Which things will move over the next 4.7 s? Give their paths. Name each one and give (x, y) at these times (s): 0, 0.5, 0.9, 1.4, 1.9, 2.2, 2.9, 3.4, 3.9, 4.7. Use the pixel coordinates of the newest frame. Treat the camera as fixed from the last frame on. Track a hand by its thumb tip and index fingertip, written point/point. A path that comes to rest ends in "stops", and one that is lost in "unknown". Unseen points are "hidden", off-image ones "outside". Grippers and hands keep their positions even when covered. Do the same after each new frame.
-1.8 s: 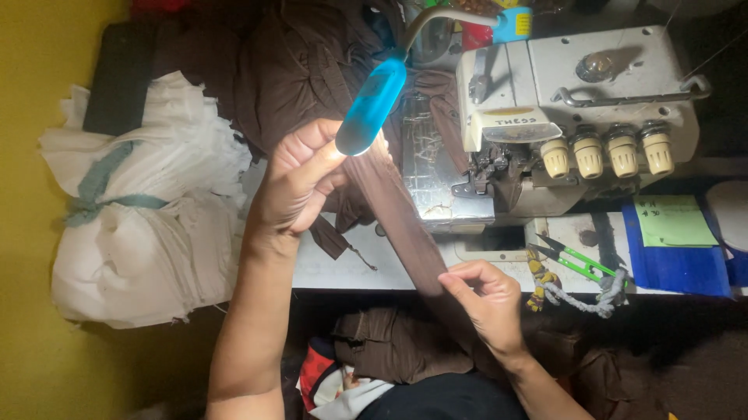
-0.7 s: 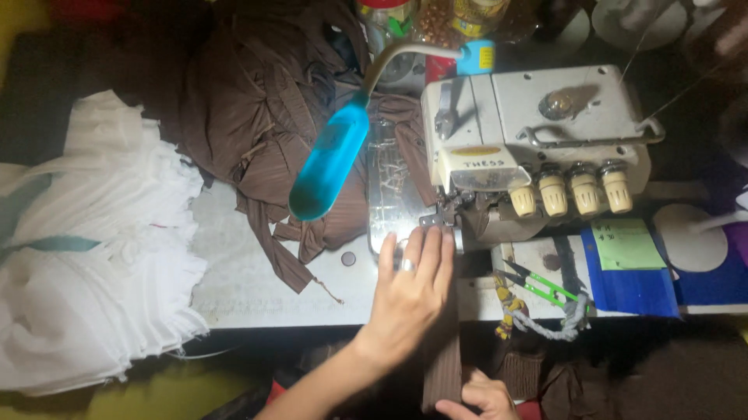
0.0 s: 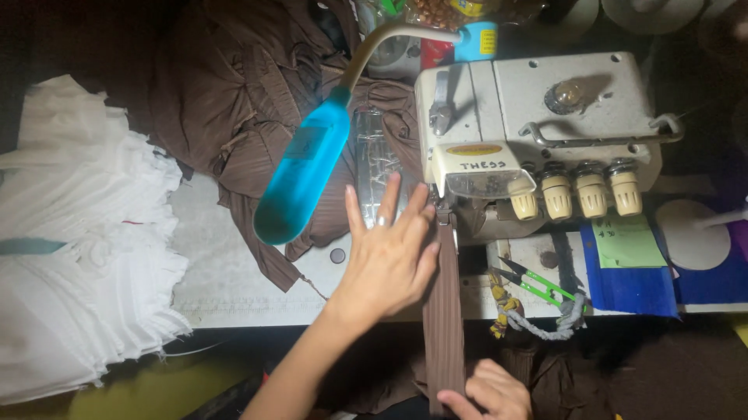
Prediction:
brown ribbed garment piece: (443, 309) (434, 264) (432, 245) (435, 277) (440, 307) (440, 305) (449, 307) (438, 290) (434, 273) (412, 298)
left hand: (434, 249)/(430, 216) (411, 176)/(415, 146) (398, 126)/(396, 85) (405, 345)/(398, 327) (415, 381)/(427, 386) (428, 372)/(427, 344) (441, 385)/(439, 384) (412, 358)/(407, 336) (404, 283)/(409, 258) (281, 336)/(275, 332)
right hand: (436, 391)/(476, 407) (430, 312)/(456, 336) (429, 271)/(443, 288) (428, 368)/(424, 349) (454, 396)/(465, 371) (455, 383)/(451, 376) (463, 382)/(467, 393) (454, 350)/(446, 353) (457, 280)/(453, 289) (479, 324)/(496, 315)

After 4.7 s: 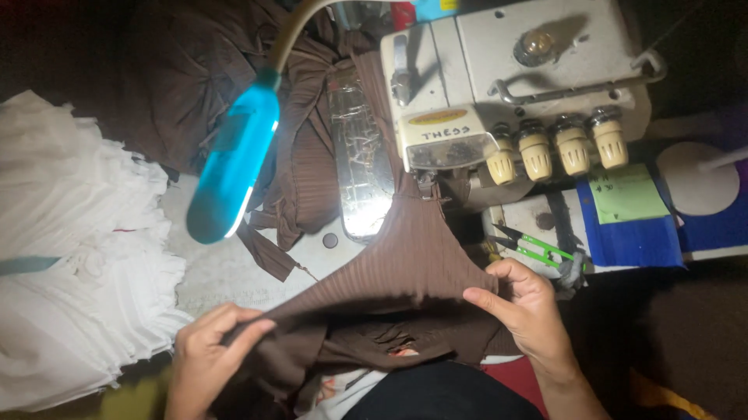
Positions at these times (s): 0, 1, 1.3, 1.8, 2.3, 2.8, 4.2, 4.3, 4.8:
brown ribbed garment piece: (397, 274) (396, 274) (350, 286) (332, 214) (328, 179) (311, 212) (331, 238) (344, 244) (332, 236)
left hand: (271, 325)/(264, 321) (249, 292)/(258, 286) (232, 266)/(244, 262) (216, 151)/(225, 149) (224, 51)/(227, 51) (192, 160)/(192, 165) (345, 118)/(342, 131) (336, 120)/(328, 140) (377, 225)/(382, 182)
right hand: (468, 294)/(485, 283) (483, 285)/(492, 269) (473, 300)/(466, 281) (444, 261)/(435, 244) (440, 227)/(415, 205) (398, 255)/(386, 243) (380, 288)/(379, 260) (398, 289)/(396, 262) (399, 286)/(398, 265)

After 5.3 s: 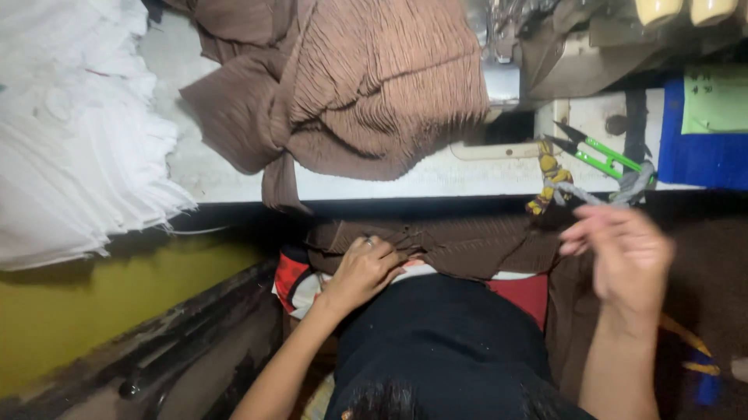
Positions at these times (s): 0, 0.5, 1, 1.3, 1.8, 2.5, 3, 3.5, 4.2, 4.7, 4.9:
green thread snips with cord: (596, 153) (599, 147) (484, 256) (474, 246) (613, 151) stops
long brown fabric strip: hidden hidden hidden hidden hidden (495, 188) (501, 218) (480, 220) (452, 223) (403, 148) (399, 157)
thin brown fabric scrap: hidden (379, 324) (418, 261) (410, 268) (397, 227) (389, 173) hidden hidden hidden hidden hidden
left hand: (407, 264)/(399, 258) (374, 288)/(388, 284) (418, 272)/(447, 217) (415, 270)/(443, 216) (399, 234)/(427, 184) (395, 181)/(416, 128) (407, 232)/(433, 220) (404, 208)/(423, 194) (276, 303)/(289, 276) outside (320, 55)/outside
right hand: (587, 217)/(580, 211) (595, 159)/(615, 145) (476, 267)/(483, 241) (476, 249)/(475, 230) (482, 224)/(526, 173) (537, 165)/(518, 166) (557, 180)/(532, 193) (417, 289)/(418, 224) (643, 153)/(635, 147) (509, 145)/(499, 142) (484, 144)/(469, 142)

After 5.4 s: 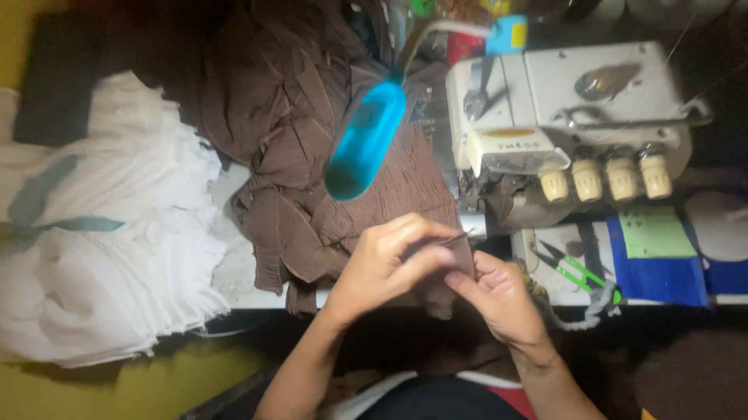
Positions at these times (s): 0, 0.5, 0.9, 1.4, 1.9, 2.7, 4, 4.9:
long brown fabric strip: (444, 268) (477, 404) (418, 406) (437, 356) (360, 350) (454, 305) (438, 279) (437, 220)
left hand: (448, 256)/(454, 237) outside (358, 372)/(362, 374) outside/(512, 381) (291, 305)/(298, 288) (451, 284)/(454, 260) (416, 261)/(444, 256) (411, 214)/(429, 202)
right hand: (449, 278)/(443, 267) (632, 398)/(642, 388) (434, 367)/(439, 341) (452, 328)/(439, 279) (569, 280)/(539, 271) (447, 282)/(440, 272) (505, 240)/(446, 264) (448, 198)/(456, 210)

